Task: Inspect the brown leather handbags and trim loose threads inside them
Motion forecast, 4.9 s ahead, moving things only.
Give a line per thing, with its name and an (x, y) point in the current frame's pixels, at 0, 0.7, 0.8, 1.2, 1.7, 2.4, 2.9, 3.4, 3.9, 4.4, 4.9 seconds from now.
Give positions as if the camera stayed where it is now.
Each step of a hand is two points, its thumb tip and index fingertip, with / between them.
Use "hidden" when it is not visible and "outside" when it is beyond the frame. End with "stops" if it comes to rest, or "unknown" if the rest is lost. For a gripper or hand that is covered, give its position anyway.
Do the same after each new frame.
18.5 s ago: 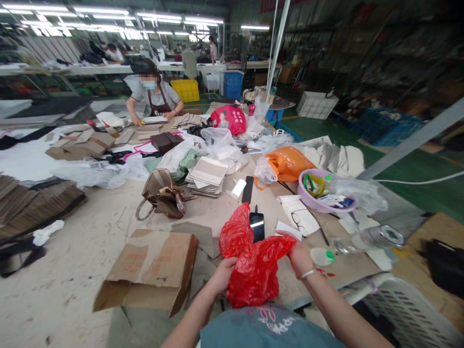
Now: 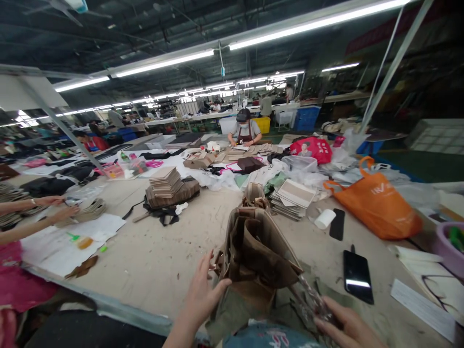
left hand: (225, 277)/(213, 251) (231, 252)/(229, 242) (232, 252)/(230, 243) (230, 251)/(229, 245) (227, 247)/(228, 241) (228, 249)/(229, 242) (230, 250)/(230, 244) (224, 253)/(220, 240) (224, 250)/(220, 239) (227, 235)/(225, 242) (235, 222)/(234, 229)
right hand: (317, 318)/(313, 320) (318, 281)/(304, 262) (285, 262)/(274, 245) (245, 233)/(245, 221) (242, 221)/(248, 222) (240, 221)/(243, 221) (239, 221)/(241, 217) (238, 218)/(240, 218) (238, 219)/(240, 220) (238, 220)/(240, 221) (243, 226)/(245, 210)

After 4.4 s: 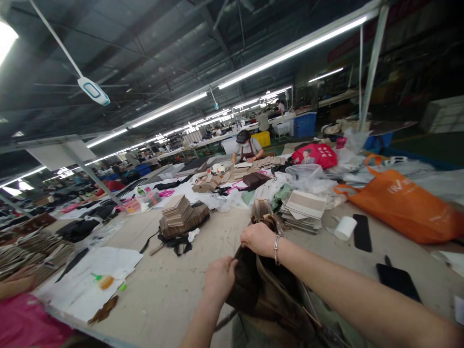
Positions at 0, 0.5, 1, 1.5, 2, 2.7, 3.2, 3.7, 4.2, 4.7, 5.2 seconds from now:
brown leather handbag: (267, 295) (267, 296) (264, 289) (265, 288) (264, 286) (264, 284) (260, 279) (266, 284) (268, 285) (266, 279) (269, 280)
left hand: (235, 261)/(235, 268) (241, 245)/(242, 253) (242, 246)/(241, 253) (246, 246)/(243, 248) (247, 238)/(249, 235) (248, 234)/(251, 236) (250, 232)/(251, 236) (252, 234)/(251, 237) (233, 233)/(229, 242) (228, 236)/(228, 245) (236, 246)/(237, 229)
right hand: (243, 243)/(247, 244) (249, 250)/(249, 232) (254, 232)/(258, 231) (253, 230)/(256, 230) (254, 229)/(257, 228) (255, 228)/(257, 228) (274, 271)/(278, 257) (302, 293)/(297, 270) (303, 245)/(305, 248) (288, 227)/(294, 232) (287, 227)/(292, 229)

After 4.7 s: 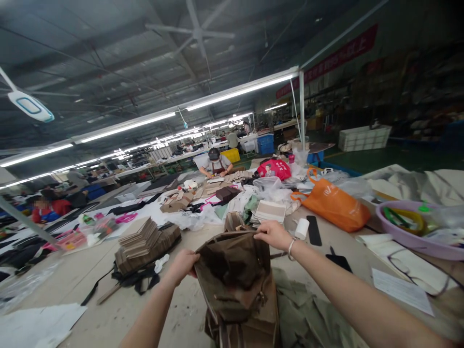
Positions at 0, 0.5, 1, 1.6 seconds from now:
left hand: (199, 256)/(199, 266) (208, 265)/(209, 246) (227, 243)/(227, 248) (226, 241)/(224, 247)
right hand: (255, 235)/(260, 239) (255, 236)/(258, 237) (257, 239)/(259, 239) (247, 246)/(250, 246)

